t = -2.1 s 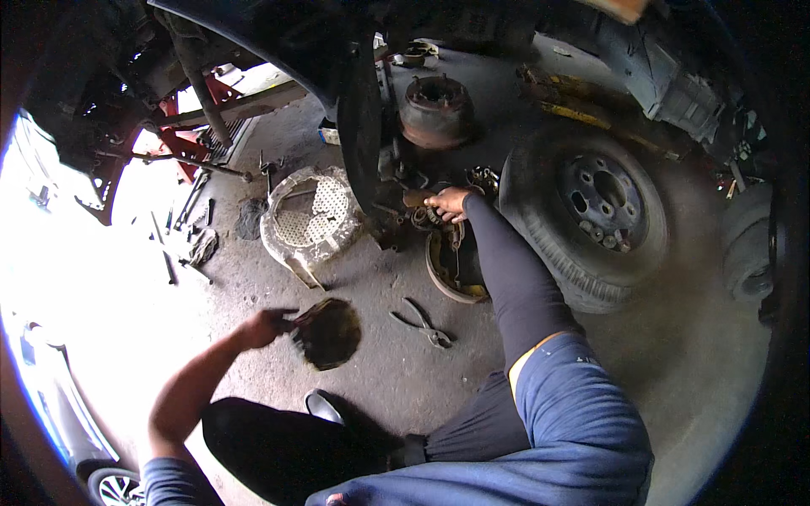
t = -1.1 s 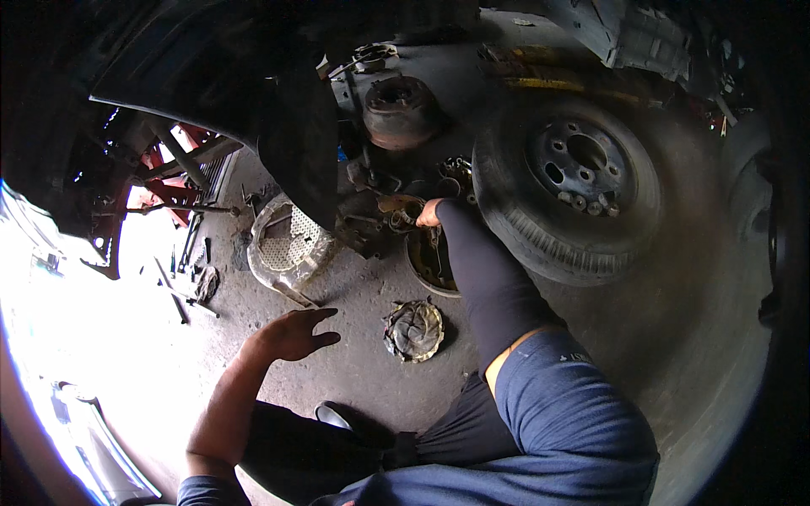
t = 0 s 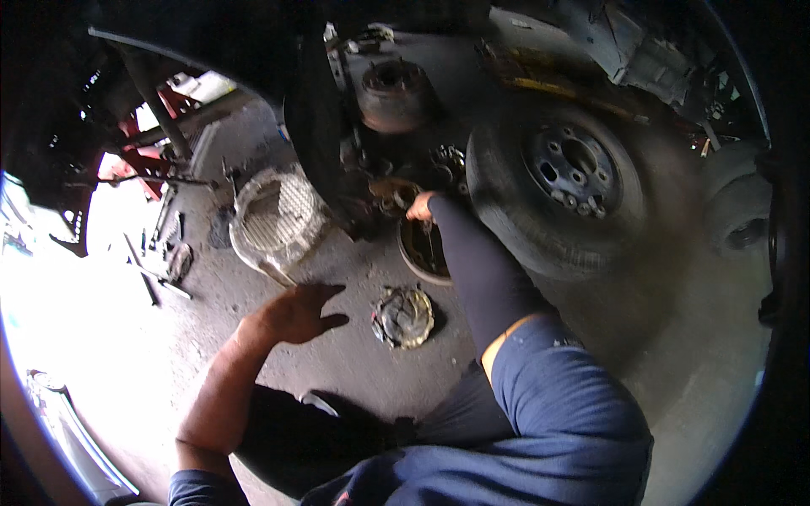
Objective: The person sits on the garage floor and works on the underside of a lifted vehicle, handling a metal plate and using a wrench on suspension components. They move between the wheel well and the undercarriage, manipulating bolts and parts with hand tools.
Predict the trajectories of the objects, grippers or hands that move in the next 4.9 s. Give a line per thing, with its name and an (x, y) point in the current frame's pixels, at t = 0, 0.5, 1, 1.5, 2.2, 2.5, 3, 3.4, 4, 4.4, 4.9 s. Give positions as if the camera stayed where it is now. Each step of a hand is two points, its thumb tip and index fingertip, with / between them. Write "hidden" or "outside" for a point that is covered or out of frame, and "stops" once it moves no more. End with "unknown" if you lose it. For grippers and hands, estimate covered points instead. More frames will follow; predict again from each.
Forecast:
left hand: (348, 319)/(340, 285) (399, 300)/(391, 283) (380, 278)/(375, 255) (403, 161)/(398, 151) (335, 42)/(335, 33) (326, 40)/(326, 32) (321, 38)/(323, 29) (327, 38)/(328, 30) (324, 40)/(325, 32) (315, 38)/(317, 31) (298, 33)/(304, 24)
right hand: (405, 219)/(410, 220) (455, 164)/(460, 165) unknown

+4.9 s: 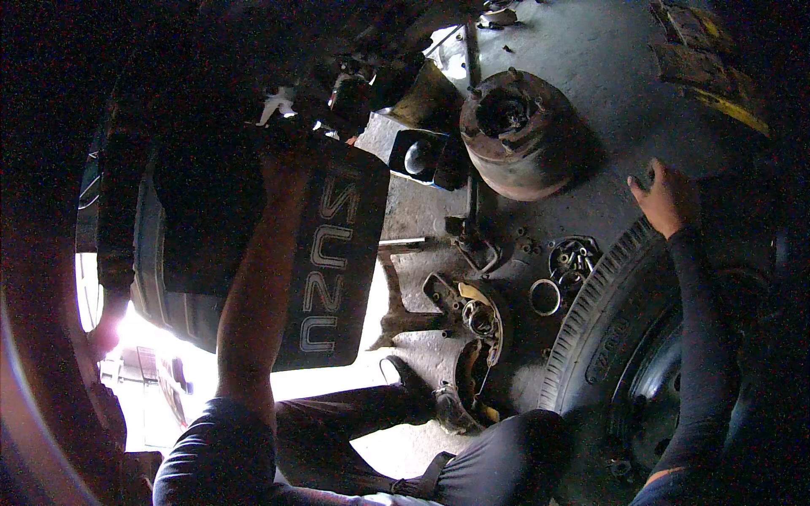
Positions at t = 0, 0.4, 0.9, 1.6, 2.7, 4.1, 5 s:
left hand: (305, 135)/(308, 116) (305, 138)/(310, 118) (305, 137)/(305, 124) (304, 130)/(296, 116) (295, 127)/(298, 113) (303, 118)/(292, 108) (313, 139)/(290, 112)
right hand: (632, 181)/(653, 161) (633, 179)/(654, 158) (635, 179)/(654, 161) (636, 182)/(656, 158) (351, 61)/(344, 47) (375, 112)/(370, 89) (676, 174)/(682, 148)

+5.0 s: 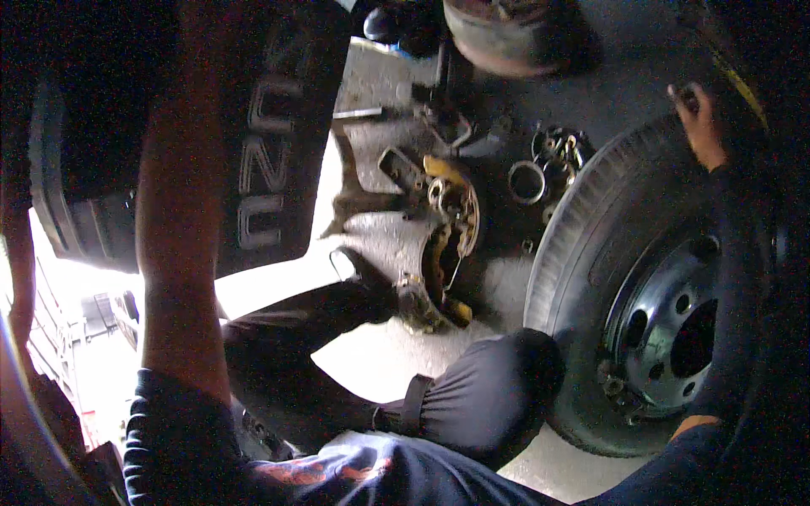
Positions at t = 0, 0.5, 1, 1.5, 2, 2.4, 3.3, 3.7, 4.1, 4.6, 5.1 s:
left hand: outside (384, 267)/(389, 224) (302, 290)/(296, 272) (295, 256)/(292, 252) (298, 250)/(298, 256) (295, 260)/(296, 258) (301, 246)/(301, 251) (303, 244)/(304, 244) (300, 247)/(300, 251) stops

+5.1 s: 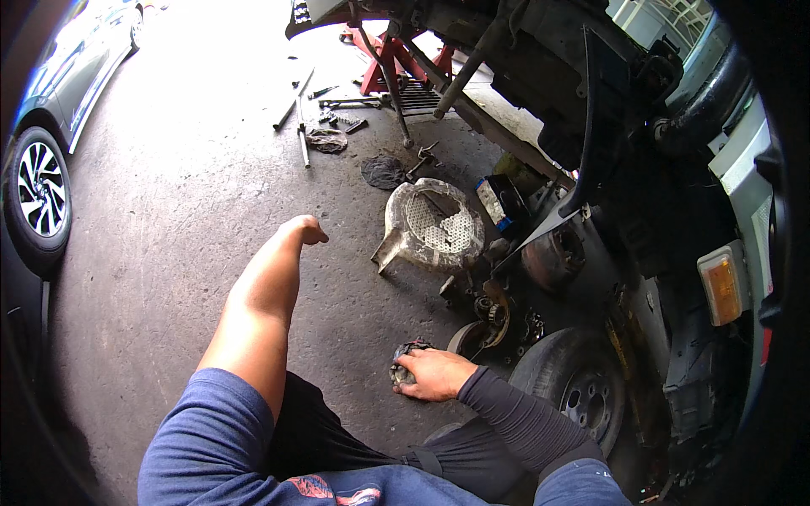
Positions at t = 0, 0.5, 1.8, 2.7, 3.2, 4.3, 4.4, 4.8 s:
left hand: (328, 244)/(313, 242) (326, 241)/(311, 241) (322, 242)/(311, 244) (232, 359)/(221, 356) unknown
right hand: (399, 388)/(403, 363) (397, 389)/(402, 364) (394, 388)/(399, 364) (382, 437)/(389, 418) (326, 402)/(366, 373) (173, 31)/(180, 39) (175, 34)/(180, 42) (194, 26)/(199, 35)

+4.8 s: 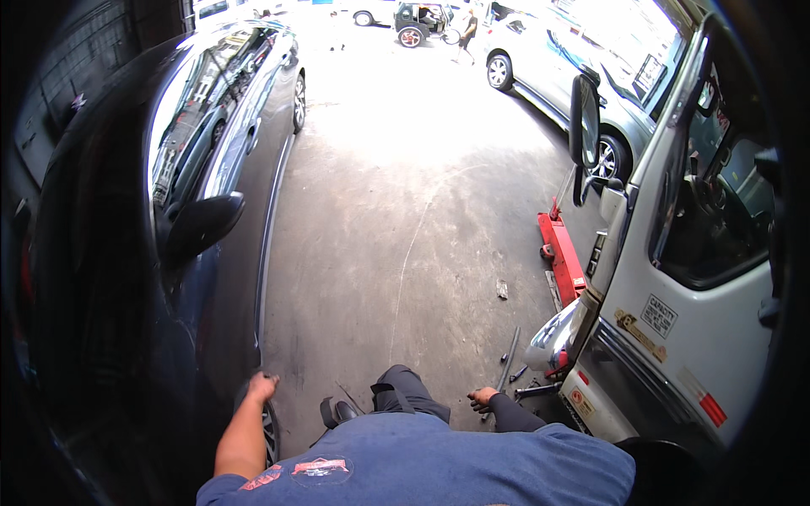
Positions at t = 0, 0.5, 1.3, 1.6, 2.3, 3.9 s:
left hand: (277, 380)/(268, 381) (316, 282)/(312, 288) (379, 119)/(376, 122) (422, 113)/(418, 116) (490, 105)/(487, 106) (612, 168)/(611, 171)
right hand: (465, 395)/(467, 402) (448, 270)/(450, 274) (462, 205)/(459, 214) (491, 165)/(489, 171) (525, 157)/(522, 160) (666, 182)/(667, 188)

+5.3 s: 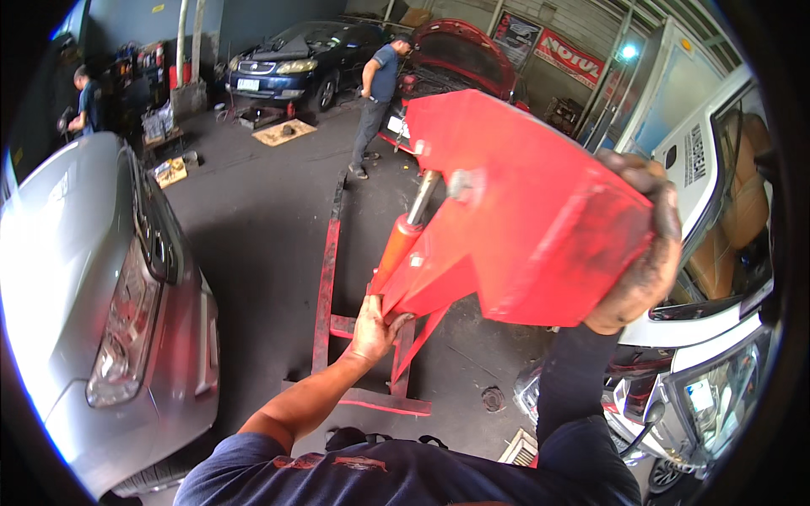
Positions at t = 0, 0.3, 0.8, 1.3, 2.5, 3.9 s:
red engine hoist: (430, 259) (408, 264) (360, 248) (289, 333) (322, 323) (416, 359)
left hand: (409, 318)/(387, 299) (380, 312)/(374, 294) (328, 302)/(310, 286) (336, 346)/(318, 347) (396, 266)/(391, 277) (474, 176)/(469, 179)
right hand: (674, 202)/(627, 178) (619, 155)/(548, 145) (541, 185)/(551, 154) (502, 325)/(502, 334) (520, 280)/(520, 288) (531, 252)/(527, 256)

